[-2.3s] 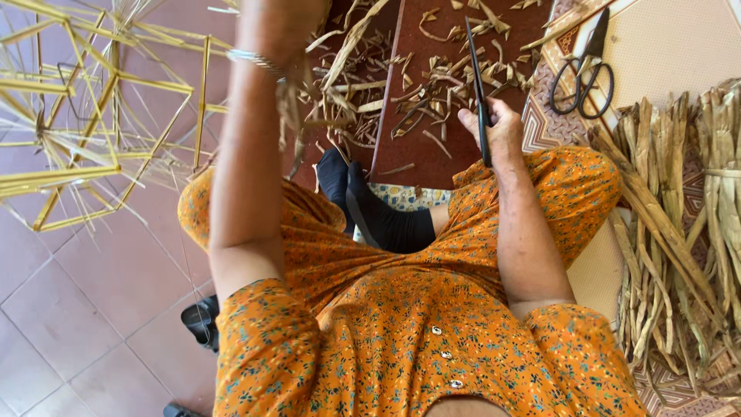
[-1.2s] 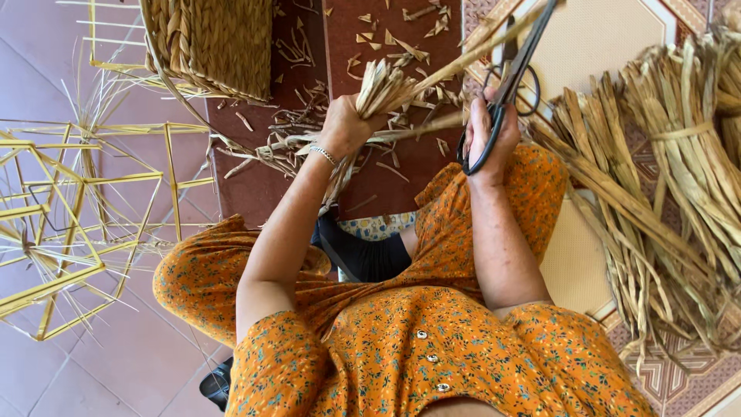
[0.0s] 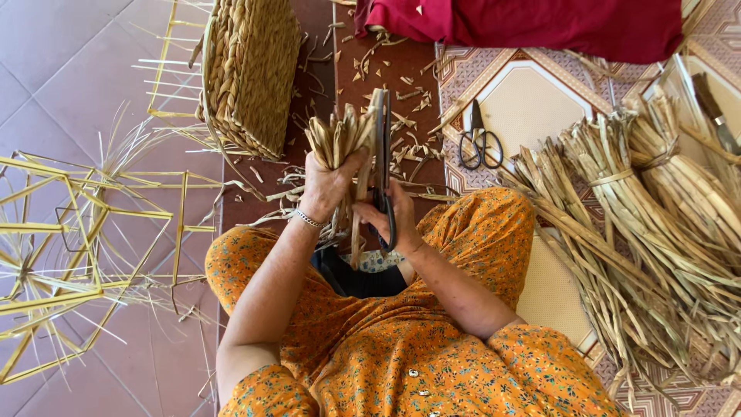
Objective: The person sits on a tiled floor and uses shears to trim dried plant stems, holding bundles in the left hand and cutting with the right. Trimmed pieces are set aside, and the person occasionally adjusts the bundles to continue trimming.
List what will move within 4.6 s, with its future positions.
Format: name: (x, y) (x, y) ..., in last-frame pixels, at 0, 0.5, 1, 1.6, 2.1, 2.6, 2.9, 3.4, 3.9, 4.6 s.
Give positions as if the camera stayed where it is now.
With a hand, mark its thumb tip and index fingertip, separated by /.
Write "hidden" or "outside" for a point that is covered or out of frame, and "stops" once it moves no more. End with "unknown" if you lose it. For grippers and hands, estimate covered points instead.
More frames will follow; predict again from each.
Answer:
large black-handled shears: (382, 174) (395, 166) (389, 167) (387, 172) (455, 168) (482, 183) (456, 179) (445, 173) (415, 165) (451, 155)
bundle of dried plant stems: (339, 168) (317, 164) (319, 173) (325, 176) (247, 180) (294, 184) (317, 180) (303, 160) (351, 167) (356, 177)
left hand: (361, 152)/(365, 144) (339, 144)/(338, 139) (347, 160)/(345, 152) (352, 167)/(353, 164) (279, 156)/(262, 148) (325, 148)/(316, 150) (330, 179)/(324, 170) (330, 143)/(327, 139) (372, 163)/(376, 154) (384, 173)/(385, 163)
right hand: (358, 206)/(370, 184) (398, 188)/(385, 163) (392, 193)/(380, 163) (390, 197)/(376, 178) (471, 174)/(435, 182) (497, 184)/(463, 189) (462, 183)/(442, 191) (422, 193)/(430, 179) (378, 186)/(397, 165) (431, 171)/(431, 155)

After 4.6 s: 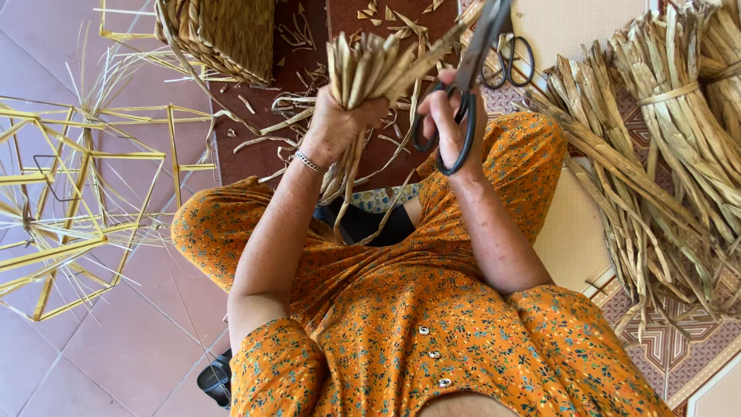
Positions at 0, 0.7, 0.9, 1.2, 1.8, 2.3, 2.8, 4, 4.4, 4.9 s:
large black-handled shears: (465, 76) (412, 98) (410, 99) (416, 98) (452, 74) (431, 69) (402, 86) (427, 69) (425, 77) (431, 69)
bundle of dried plant stems: (354, 110) (345, 106) (338, 102) (340, 103) (312, 103) (329, 98) (325, 95) (323, 104) (230, 107) (206, 118)
left hand: (386, 104)/(387, 91) (380, 100)/(376, 93) (369, 93)/(367, 89) (369, 99)/(368, 95) (336, 80)/(337, 81) (359, 84)/(355, 80) (353, 79)/(348, 67) (353, 94)/(346, 76) (252, 78)/(245, 70) (208, 67)/(156, 53)
right hand: (440, 98)/(442, 77) (414, 122)/(399, 119) (420, 126)/(396, 107) (428, 125)/(401, 115) (423, 97)/(442, 92) (401, 105)/(415, 85) (380, 119)/(384, 101) (423, 94)/(410, 97) (437, 92)/(436, 76) (425, 96)/(430, 69)

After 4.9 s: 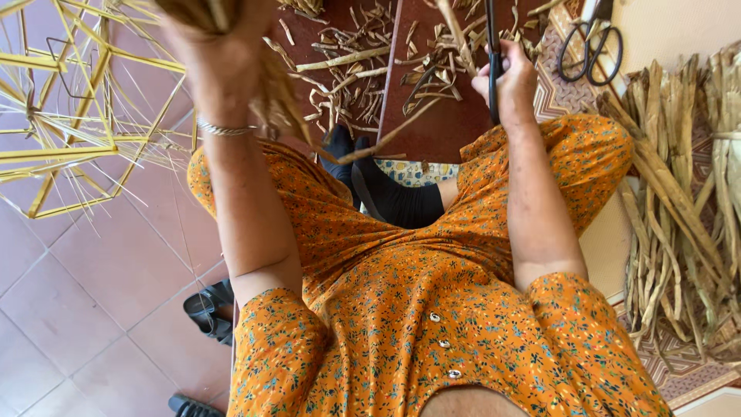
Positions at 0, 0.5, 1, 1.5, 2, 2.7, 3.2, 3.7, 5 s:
large black-handled shears: (493, 49) (500, 46) (507, 46) (411, 140) (468, 86) (482, 47) (502, 59) (435, 136) (407, 112)
bundle of dried plant stems: (249, 52) (394, 64) (368, 36) (347, 11) (359, 19) (377, 44) (265, 31) (142, 17) (154, 49)
left hand: outside (416, 78)/(426, 50) (399, 16)/(400, 2) outside outside (416, 41)/(413, 10) unknown
right hand: (478, 78)/(492, 49) (469, 96)/(460, 56) (466, 122)/(469, 74) (416, 162)/(411, 138) (458, 122)/(454, 88) (481, 70)/(459, 66) (486, 75)/(490, 78) (454, 151)/(418, 146) (409, 154)/(393, 115)

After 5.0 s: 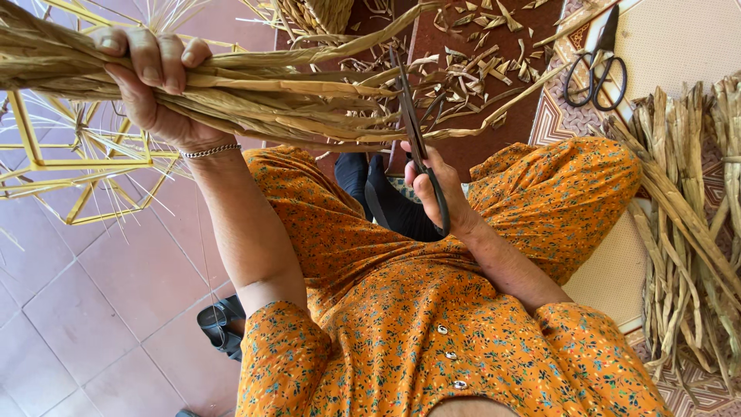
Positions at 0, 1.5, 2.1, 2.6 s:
large black-handled shears: (417, 141) (487, 135) (431, 152) (502, 124)
bundle of dried plant stems: (203, 87) (186, 102) (191, 104) (192, 77)
left hand: (110, 69)/(115, 52) (58, 88)/(68, 76) (59, 82)/(71, 71) (72, 59)/(83, 52)
right hand: (418, 178)/(405, 143) (505, 160)/(454, 145) (452, 171)/(418, 157) (501, 137)/(483, 140)

